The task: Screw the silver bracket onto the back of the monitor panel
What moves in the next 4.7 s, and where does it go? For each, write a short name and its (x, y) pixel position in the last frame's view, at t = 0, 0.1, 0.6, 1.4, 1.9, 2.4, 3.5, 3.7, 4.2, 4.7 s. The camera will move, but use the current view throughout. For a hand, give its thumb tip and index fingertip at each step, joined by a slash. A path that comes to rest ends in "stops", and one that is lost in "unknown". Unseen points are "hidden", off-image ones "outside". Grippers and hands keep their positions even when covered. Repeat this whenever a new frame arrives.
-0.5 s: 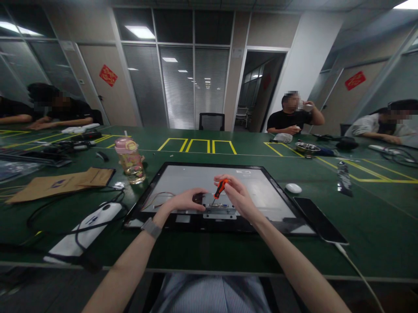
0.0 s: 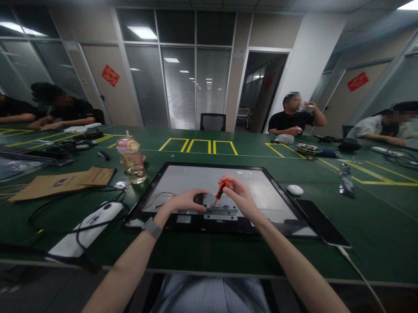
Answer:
orange and black screwdriver: (220, 193) (221, 193) (220, 191) (222, 192) (220, 190) (219, 191) (219, 189) (220, 190) (226, 185) (235, 187)
right hand: (225, 188)/(221, 182) (224, 188)/(221, 180) (223, 189)/(222, 177) (227, 185)/(223, 179) (222, 191)/(220, 176) (221, 191)/(221, 178) (220, 192)/(221, 177) (221, 191)/(222, 178) (230, 184)/(233, 170) (232, 182)/(233, 172)

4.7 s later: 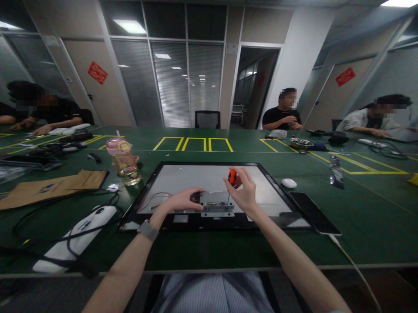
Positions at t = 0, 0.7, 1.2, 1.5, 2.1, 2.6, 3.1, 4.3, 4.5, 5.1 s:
right hand: (227, 179)/(228, 170) (231, 176)/(227, 173) (237, 177)/(231, 175) (236, 180)/(233, 181) (231, 183)/(234, 181) (231, 183)/(229, 177) (233, 186)/(229, 176) (234, 186)/(231, 180) (237, 181)/(233, 173) (238, 179)/(232, 169)

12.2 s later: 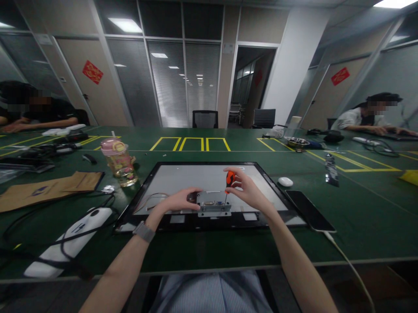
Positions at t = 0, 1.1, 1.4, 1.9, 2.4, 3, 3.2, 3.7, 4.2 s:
orange and black screwdriver: (229, 185) (239, 177) (238, 192) (252, 186) (252, 186) (252, 186) (252, 186) (248, 178) (235, 180)
right hand: (229, 188)/(225, 172) (240, 179)/(232, 171) (240, 193)/(237, 194) (229, 206)/(223, 187) (230, 208)/(223, 191) (230, 208)/(226, 194) (229, 201)/(225, 187) (249, 177)/(248, 178) (237, 173)/(240, 159)

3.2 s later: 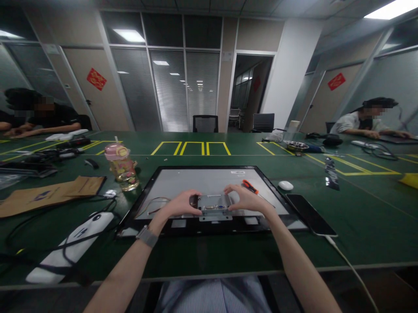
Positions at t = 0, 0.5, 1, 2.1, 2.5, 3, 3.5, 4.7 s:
orange and black screwdriver: (253, 190) (249, 182) (236, 184) (233, 191) (232, 191) (231, 188) (232, 194) (229, 190)
right hand: (230, 205)/(225, 192) (249, 181)/(248, 182) (238, 177)/(241, 163) (238, 179)/(233, 181) (235, 181)/(231, 181) (238, 178)/(232, 178) (236, 185)/(232, 187) (230, 189)/(226, 179)

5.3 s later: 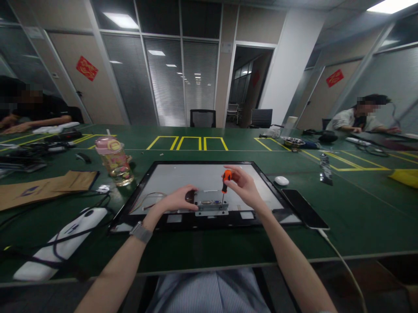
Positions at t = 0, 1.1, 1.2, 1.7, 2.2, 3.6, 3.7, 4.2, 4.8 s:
right hand: (227, 182)/(224, 169) (227, 185)/(224, 170) (226, 187)/(222, 171) (225, 185)/(224, 169) (226, 184)/(225, 168) (227, 184)/(225, 171) (228, 184)/(225, 171) (228, 185)/(225, 173) (226, 187)/(222, 177)

